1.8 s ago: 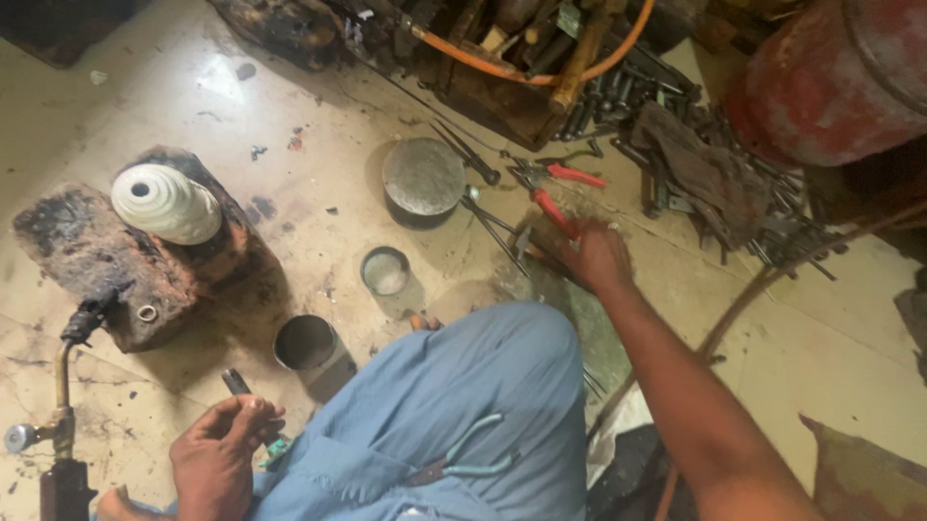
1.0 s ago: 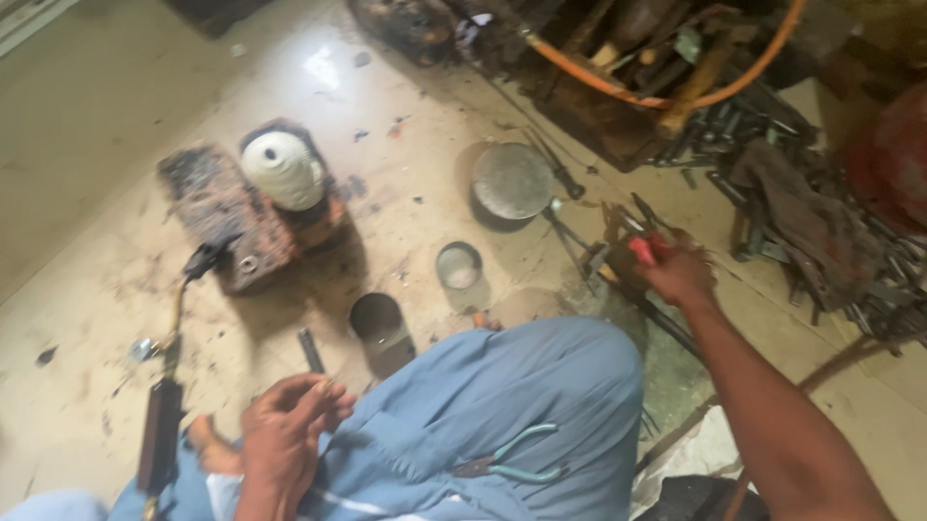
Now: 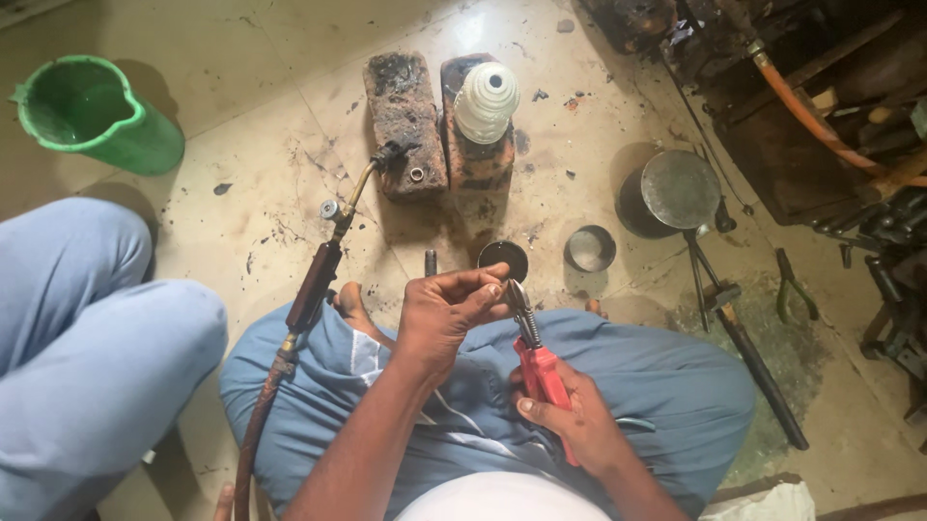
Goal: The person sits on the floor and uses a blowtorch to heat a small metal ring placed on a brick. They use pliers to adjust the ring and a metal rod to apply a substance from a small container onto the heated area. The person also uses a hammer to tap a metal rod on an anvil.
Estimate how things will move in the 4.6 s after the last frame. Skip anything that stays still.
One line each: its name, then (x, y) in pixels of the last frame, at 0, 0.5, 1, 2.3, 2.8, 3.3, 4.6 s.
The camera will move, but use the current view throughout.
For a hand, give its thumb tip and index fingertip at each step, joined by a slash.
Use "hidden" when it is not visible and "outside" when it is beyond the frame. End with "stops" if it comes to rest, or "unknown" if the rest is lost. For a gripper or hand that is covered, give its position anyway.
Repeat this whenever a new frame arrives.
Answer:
red-handled metal snips: (539, 365) (536, 373) (536, 376) (524, 379) (524, 376) (522, 377) (611, 458)
left hand: (494, 290)/(497, 283) (499, 292)/(501, 288) (496, 290)/(498, 294) (485, 293)/(483, 297) (489, 289)/(488, 296) (488, 290)/(487, 297) (475, 273)/(469, 267)
right hand: (521, 406)/(516, 369) (519, 412)/(516, 389) (522, 419)/(516, 372) (515, 423)/(502, 386) (511, 421)/(505, 376) (509, 423)/(503, 375) (668, 512)/(701, 446)

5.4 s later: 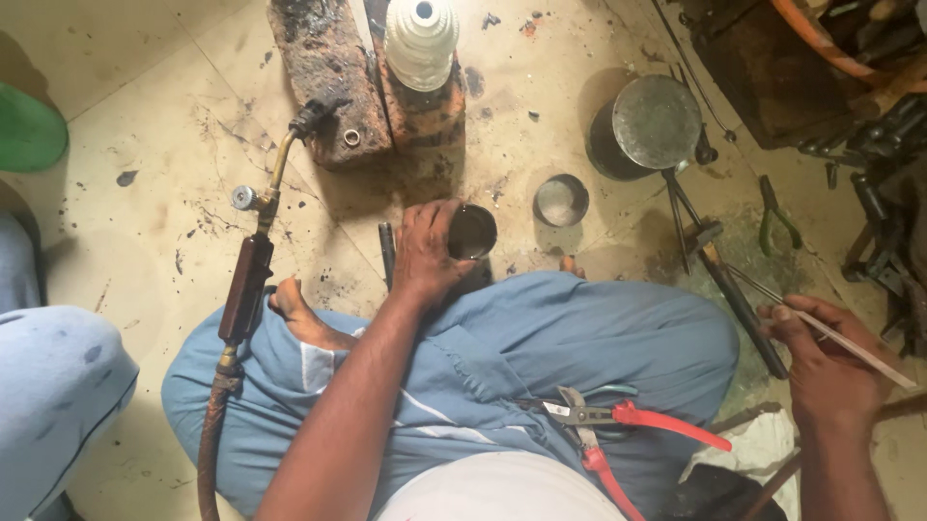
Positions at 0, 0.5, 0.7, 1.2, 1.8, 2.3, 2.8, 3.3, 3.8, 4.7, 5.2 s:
long steel tweezers: (818, 326) (607, 314) (552, 315) (525, 303) (535, 329) (522, 331) (533, 317) (608, 253) (630, 199) (113, 109) outside
small dark metal cup: (469, 232) (466, 254) (470, 264) (464, 267) (468, 263) (472, 265) (479, 271) (471, 255) (485, 222) (463, 231) (463, 231)
green plastic jug: (26, 130) (26, 130) (26, 130) (26, 130) (26, 130) (26, 130) (26, 130) (26, 130) (26, 130) (9, 111) (94, 144)
left hand: (475, 265)/(459, 195) (480, 291)/(442, 203) (489, 304)/(438, 211) (495, 306)/(426, 212) (500, 296)/(424, 212) (501, 299)/(425, 214) (505, 307)/(438, 223) (489, 293)/(426, 203) (494, 247)/(463, 183) outside/(8, 128) (117, 183)/(177, 189)
right hand: (781, 316)/(790, 308) (578, 312)/(579, 289) (544, 310)/(543, 291) (529, 291)/(532, 275) (531, 303)/(540, 294) (520, 301)/(531, 296) (530, 292)/(535, 282) (614, 249)/(625, 237) (641, 193)/(643, 192) (230, 94)/(235, 94) (79, 69)/(85, 75)

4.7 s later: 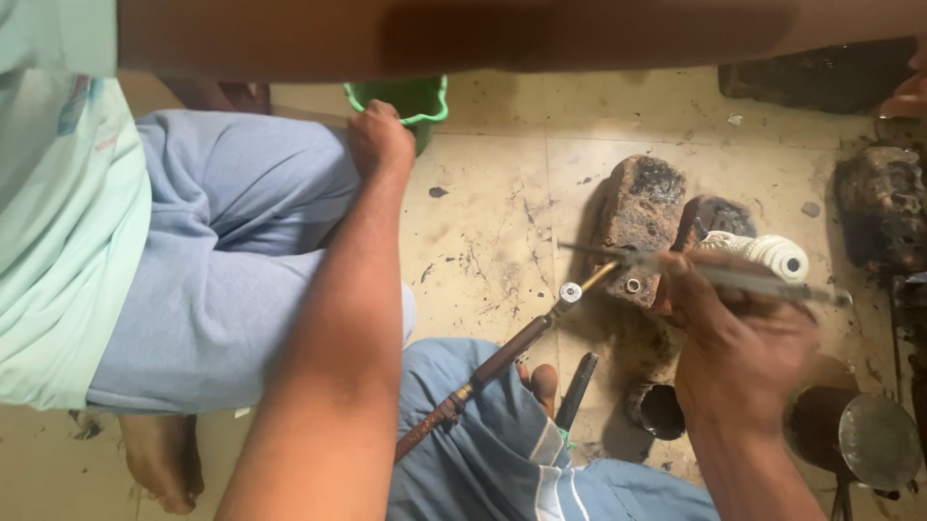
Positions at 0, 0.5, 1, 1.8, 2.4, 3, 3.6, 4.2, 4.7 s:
long steel tweezers: (707, 272) (538, 135) (511, 173) (780, 518) (897, 448) (897, 457) stops
green plastic jug: (403, 104) (445, 163) (457, 205) (444, 207) stops
tiny strip of solder metal: hidden hidden hidden (632, 433) (618, 451) (660, 482) (684, 503) (643, 457) (644, 446)
left hand: (389, 112)/(394, 114) (435, 195)/(461, 222) (457, 245)/(450, 249) (623, 430)/(628, 413) (626, 455)/(622, 446) (652, 472)/(651, 466) (669, 489)/(672, 483) (639, 455)/(636, 452) (636, 440)/(636, 439)
right hand: (687, 261)/(685, 260) (519, 138)/(515, 141) (503, 181)/(508, 177) (727, 484)/(736, 471) (858, 433)/(852, 430) (674, 509)/(678, 485) (693, 518)/(691, 509) outside outside

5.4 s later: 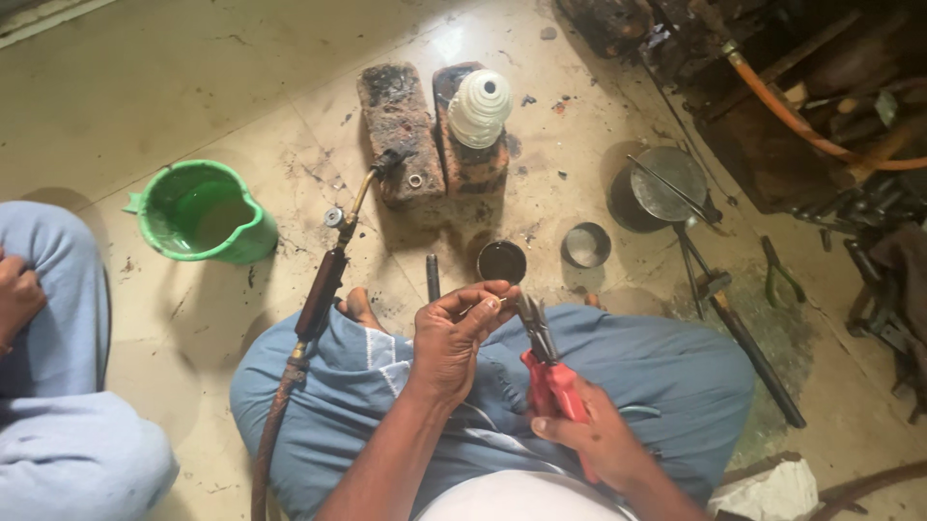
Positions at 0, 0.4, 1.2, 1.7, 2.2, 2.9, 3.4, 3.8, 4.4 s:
red-handled metal snips: (550, 376) (538, 375) (534, 379) (532, 378) (540, 380) (556, 378) (562, 378) (561, 378) (809, 360)
left hand: (492, 301)/(497, 297) (500, 296)/(504, 299) (497, 296)/(498, 301) (497, 297)/(497, 302) (423, 275)/(417, 281) (405, 265)/(395, 260) (395, 265)/(393, 251) (404, 261)/(394, 255) (294, 278)/(281, 270)
right hand: (537, 426)/(530, 382) (521, 414)/(522, 397) (516, 422)/(514, 369) (515, 422)/(512, 369) (531, 423)/(519, 401) (541, 415)/(526, 394) (544, 414)/(538, 408) (549, 420)/(532, 380) (767, 379)/(827, 357)

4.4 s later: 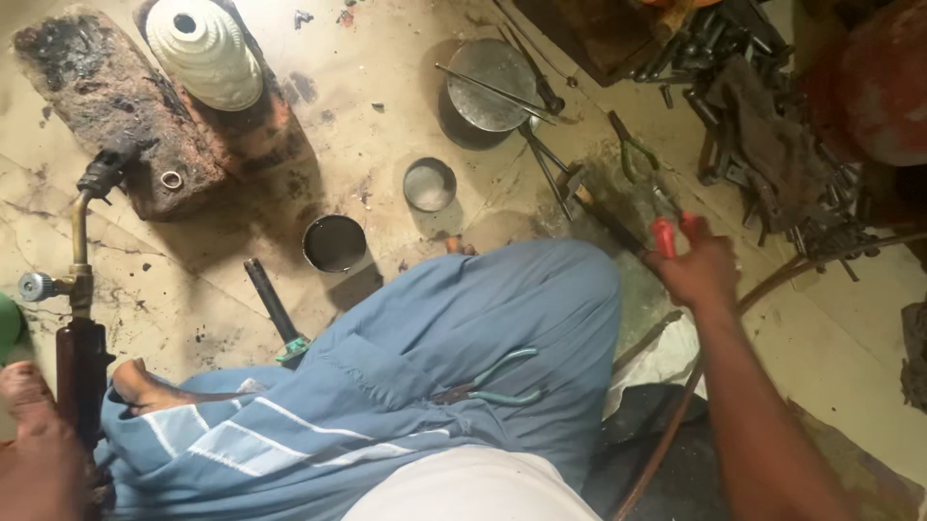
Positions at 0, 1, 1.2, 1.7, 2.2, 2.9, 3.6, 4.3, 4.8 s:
red-handled metal snips: (671, 229) (631, 258) (631, 258) (631, 258) (631, 258) (631, 258) (631, 258) (631, 258) hidden
long steel tweezers: (495, 93) (495, 93) (502, 94) (492, 103) (282, 186) (373, 234) (375, 231) (390, 235) (202, 172)
brass gas blowtorch: (81, 301) hidden hidden (42, 436) (60, 410) (62, 402) (59, 403) (77, 404) (66, 397)
left hand: (70, 356)/(47, 351) (57, 378)/(63, 372) (56, 414)/(58, 405) (125, 491)/(130, 475) (157, 452)/(165, 444) (156, 446)/(164, 442) (155, 444)/(163, 443) (159, 451)/(167, 444) (161, 437)/(172, 436)
right hand: (641, 255)/(687, 216) (573, 207)/(565, 180) (567, 144)/(568, 122) (509, 143)/(508, 135) (307, 195)/(298, 178) (392, 240)/(384, 227) (399, 232)/(396, 222) (401, 245)/(397, 235) (250, 180)/(233, 170)

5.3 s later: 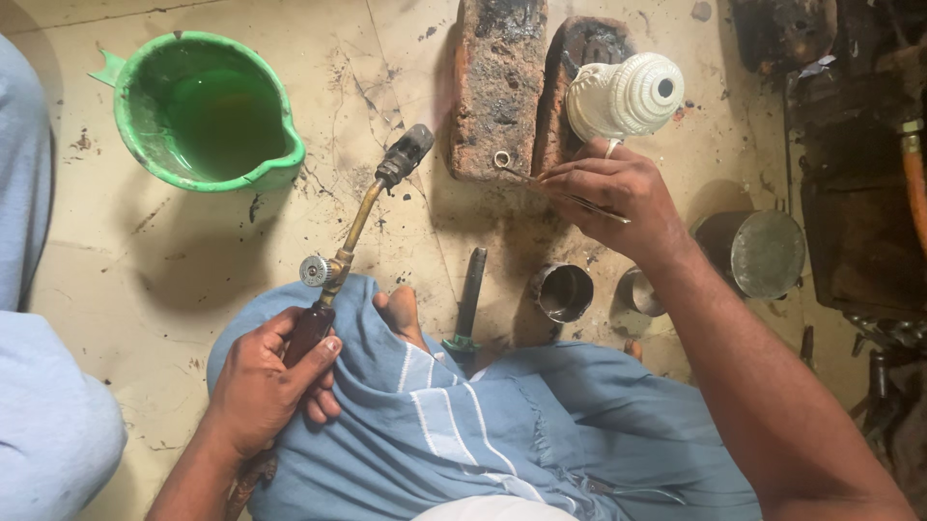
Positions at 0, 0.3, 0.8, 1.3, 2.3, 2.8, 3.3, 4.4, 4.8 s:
long steel tweezers: (568, 195) (567, 193) (565, 188) (562, 185) (573, 187) (559, 189) (571, 196) (641, 258) (582, 196)
right hand: (557, 204)/(549, 187) (556, 201)/(548, 185) (554, 197)/(547, 180) (544, 191)/(538, 177) (547, 194)/(547, 181) (539, 194)/(534, 182) (558, 200)/(558, 181) (609, 257)/(623, 244) (559, 196)/(565, 184)

